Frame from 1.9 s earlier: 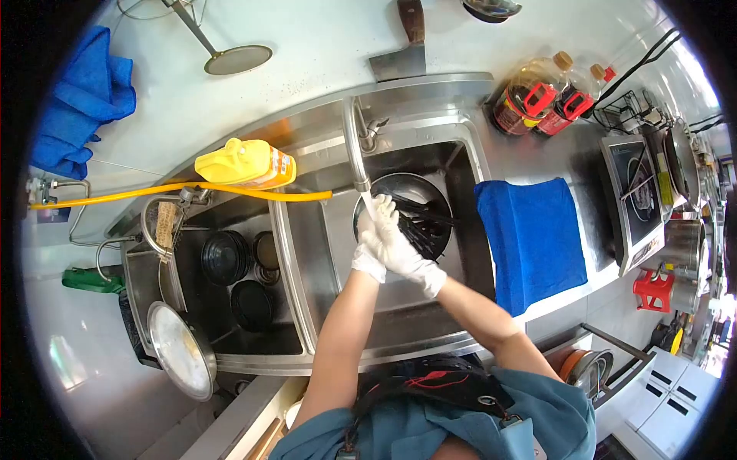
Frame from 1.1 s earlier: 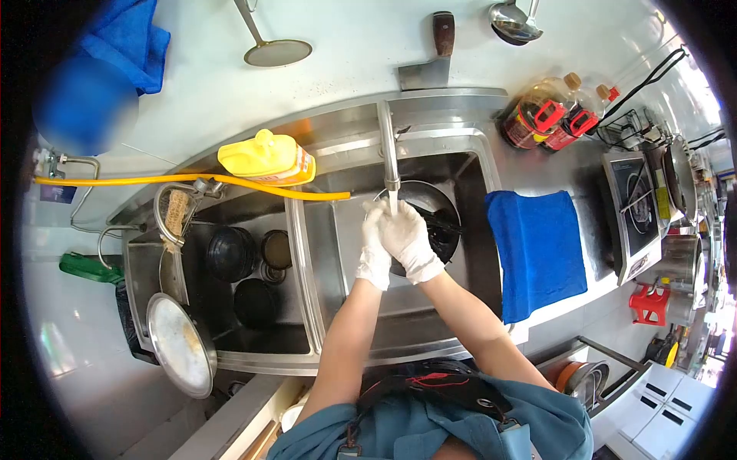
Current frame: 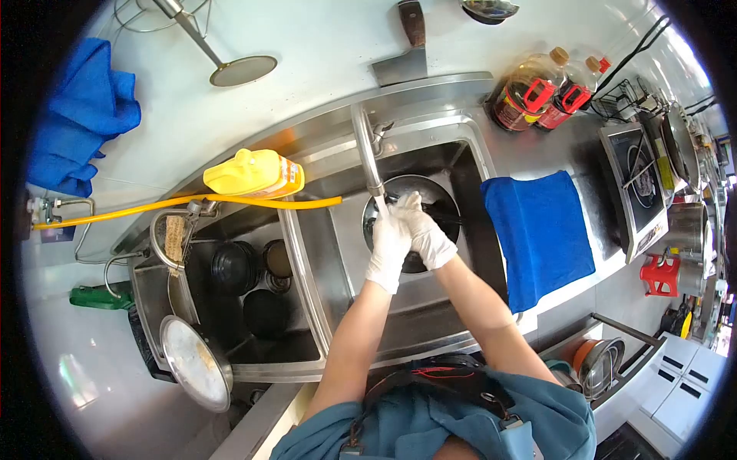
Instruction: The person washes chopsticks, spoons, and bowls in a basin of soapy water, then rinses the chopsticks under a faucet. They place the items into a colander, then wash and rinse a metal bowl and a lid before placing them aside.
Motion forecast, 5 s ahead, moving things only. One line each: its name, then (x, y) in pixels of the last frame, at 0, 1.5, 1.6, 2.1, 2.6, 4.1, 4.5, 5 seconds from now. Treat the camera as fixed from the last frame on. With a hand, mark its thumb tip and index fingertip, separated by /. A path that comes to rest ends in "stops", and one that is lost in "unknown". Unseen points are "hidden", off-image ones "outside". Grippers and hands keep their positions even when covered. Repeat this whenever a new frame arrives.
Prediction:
stainless steel basin: (411, 222) (411, 222) (411, 222) (411, 222) (411, 222) (392, 238) (396, 239) (388, 231)
bunch of black chopsticks: (439, 219) (439, 219) (439, 219) (439, 219) (439, 219) (439, 219) (385, 225) (369, 205)
left hand: (383, 202)/(406, 194) (388, 210)/(398, 207) (381, 205)/(394, 204) (383, 219)/(400, 221) (387, 243)/(396, 255) (375, 255)/(358, 261) (401, 235)/(369, 237) (393, 248)/(361, 237)
right hand: (393, 207)/(395, 195) (395, 219)/(387, 223) (393, 205)/(385, 212) (383, 223)/(388, 224) (401, 274)/(394, 274) (424, 221)/(431, 207) (435, 241)/(440, 244) (420, 237)/(422, 228)

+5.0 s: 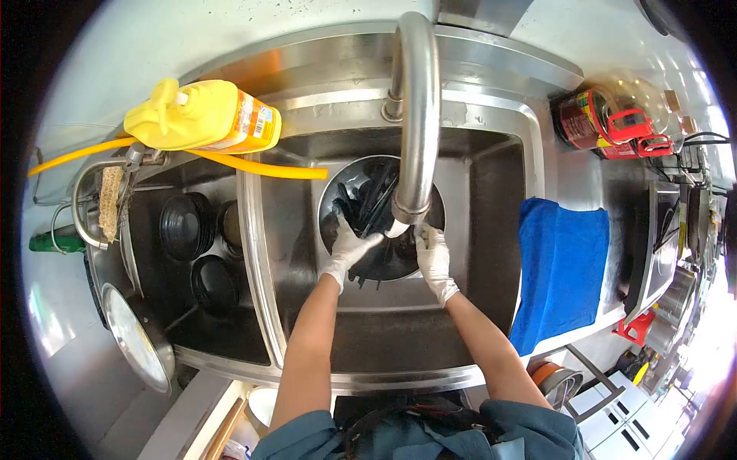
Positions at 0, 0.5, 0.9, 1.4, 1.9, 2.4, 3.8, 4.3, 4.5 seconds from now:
stainless steel basin: (381, 219) (379, 215) (382, 221) (386, 223) (376, 216) (375, 245) (450, 292) (483, 301) (488, 301)
bunch of black chopsticks: (375, 207) (374, 203) (386, 206) (387, 211) (388, 204) (383, 243) (469, 308) (502, 318) (506, 315)
left hand: (381, 241)/(343, 216) (380, 250)/(346, 223) (406, 242)/(359, 213) (406, 244)/(367, 213) (403, 242)/(364, 209) (396, 271)/(356, 237) (480, 339)/(438, 278) (511, 362)/(470, 283) (516, 362)/(477, 280)
right hand: (421, 239)/(426, 227) (414, 237)/(418, 229) (427, 248)/(428, 250) (424, 257)/(428, 255) (420, 243)/(417, 245) (418, 265)/(417, 269) (484, 358)/(504, 336) (505, 389)/(543, 365) (508, 390)/(548, 366)

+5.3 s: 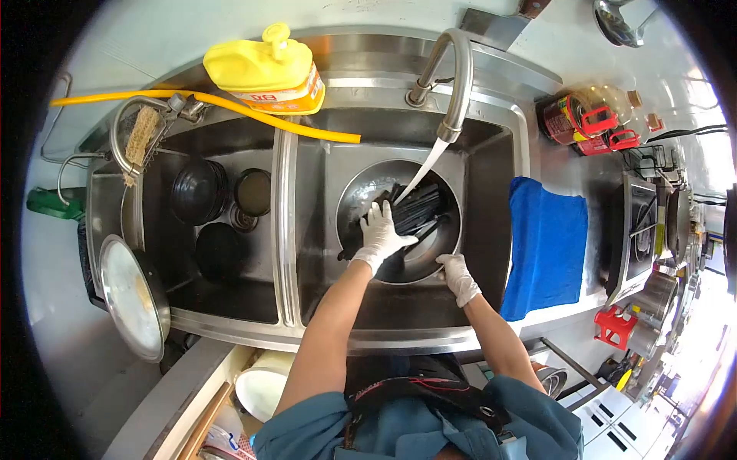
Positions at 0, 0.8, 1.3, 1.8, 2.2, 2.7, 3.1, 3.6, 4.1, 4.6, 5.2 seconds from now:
bunch of black chopsticks: (407, 216) (391, 215) stops
round perforated steel colander: hidden hidden (546, 389) (546, 389) (546, 389) (546, 389) (546, 391) (561, 379) (556, 376) (585, 289) (578, 263)
rectangular wire mesh basket: hidden hidden hidden hidden (552, 390) (552, 390) (550, 393) (566, 385) (573, 380) (613, 292) (618, 275)
left hand: (413, 241)/(384, 200) (393, 256)/(406, 259) (428, 318)/(423, 299) (541, 385)/(543, 380) (544, 369)/(541, 363) (534, 348)/(528, 345) (536, 347)/(530, 346) (539, 356)/(533, 351) (528, 377)/(529, 368) (484, 365)/(484, 354) (504, 336)/(502, 324)
right hand: (437, 257)/(435, 262) (473, 232)/(463, 230) (495, 344)/(498, 331) (548, 405)/(548, 402) (542, 392)/(542, 391) (541, 381)/(536, 389) (537, 384)/(534, 384) (547, 374)/(546, 372) (531, 406)/(530, 406) (573, 346)/(570, 340) (620, 304)/(623, 296)

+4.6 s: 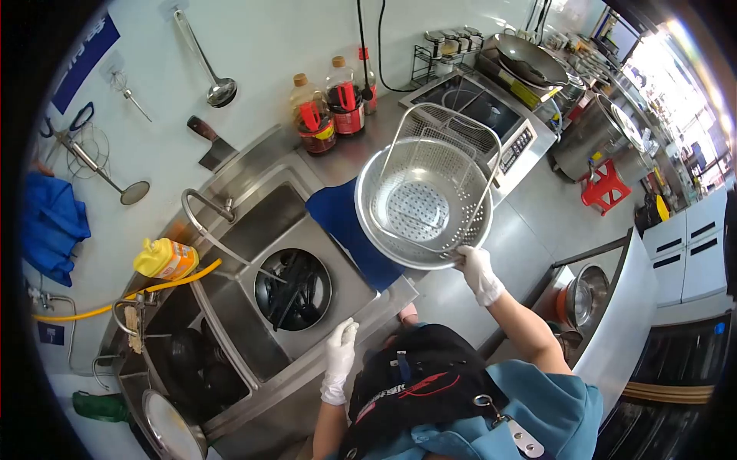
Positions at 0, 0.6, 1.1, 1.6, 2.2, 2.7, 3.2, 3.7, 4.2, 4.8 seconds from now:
bunch of black chopsticks: (289, 287) (289, 287) (289, 287) (289, 287) (289, 287) (287, 291) (295, 289) (300, 286) (298, 290) (301, 296)
round perforated steel colander: (423, 205) (403, 196) stops
rectangular wire mesh basket: (435, 179) (420, 165) (481, 120) (487, 123) (480, 126) stops
left hand: (353, 328)/(352, 321) (355, 298)/(353, 291) (357, 286)/(355, 281) (346, 294)/(342, 292) (284, 322)/(269, 317) (282, 326)/(276, 326) (289, 311)/(267, 293) (286, 310)/(284, 310) (285, 315)/(285, 314) (286, 307)/(291, 313)
right hand: (461, 250)/(456, 249) (452, 178)/(456, 169) (518, 140)/(515, 141) (522, 128)/(519, 129) (318, 192)/(314, 179) (291, 302)/(280, 286) (307, 295)/(303, 284) (312, 303)/(313, 297) (308, 297)/(303, 281) (300, 301)/(296, 302)

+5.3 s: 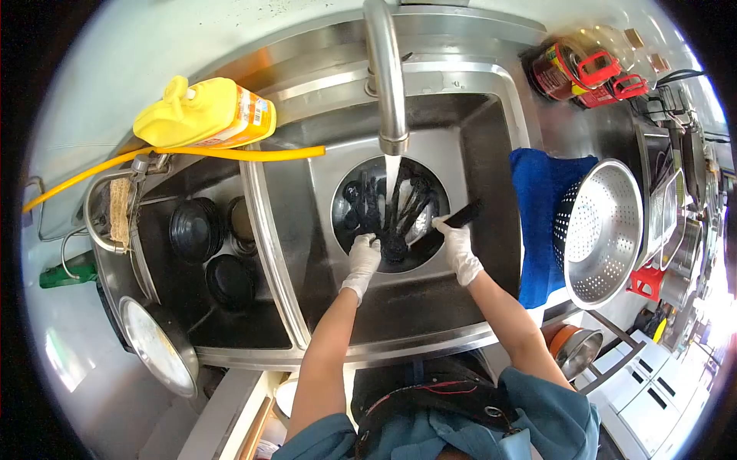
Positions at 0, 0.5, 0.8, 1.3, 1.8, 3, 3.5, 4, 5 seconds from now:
bunch of black chopsticks: (447, 228) (439, 216) (426, 249) (444, 208) (445, 204) (416, 211) (414, 203) stops
left hand: (376, 240)/(373, 235) (390, 232)/(389, 229) (403, 253)/(403, 260) (431, 199)/(436, 204) (427, 215)/(424, 219) (370, 214)/(347, 203) (378, 211)/(368, 198) (364, 214)/(362, 209) (360, 223)/(357, 217)
right hand: (435, 221)/(437, 220) (428, 214)/(429, 214) (424, 235)/(412, 234) (436, 215)/(434, 206) (430, 206)/(431, 204) (393, 199)/(405, 190) (382, 209)/(392, 203) (384, 206)/(389, 208) (384, 198)/(387, 194)

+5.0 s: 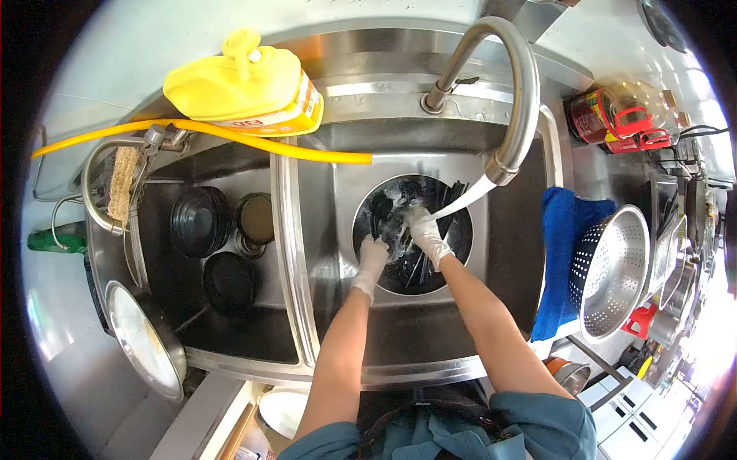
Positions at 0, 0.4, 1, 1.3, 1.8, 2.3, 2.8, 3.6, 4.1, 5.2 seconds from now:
bunch of black spoons: (381, 220) (372, 229) (375, 222) (374, 232) (373, 253) (383, 253) (370, 246) (368, 238) (362, 231) (372, 204)
left hand: (380, 240)/(376, 234) (373, 246)/(373, 252) (376, 239)/(368, 238) (377, 245)/(369, 246) (376, 263)/(381, 263) (385, 264)/(388, 264) (370, 262)/(374, 267) (367, 256)/(370, 258) (367, 251)/(370, 253) (370, 226)/(366, 223)
right hand: (407, 217)/(410, 214) (397, 214)/(410, 215) (404, 225)/(407, 228) (402, 229)/(399, 228) (406, 262)/(398, 248) (397, 280)/(388, 273) (417, 248)/(412, 242) (398, 216)/(404, 224) (401, 229)/(407, 217) (398, 228)/(400, 235)

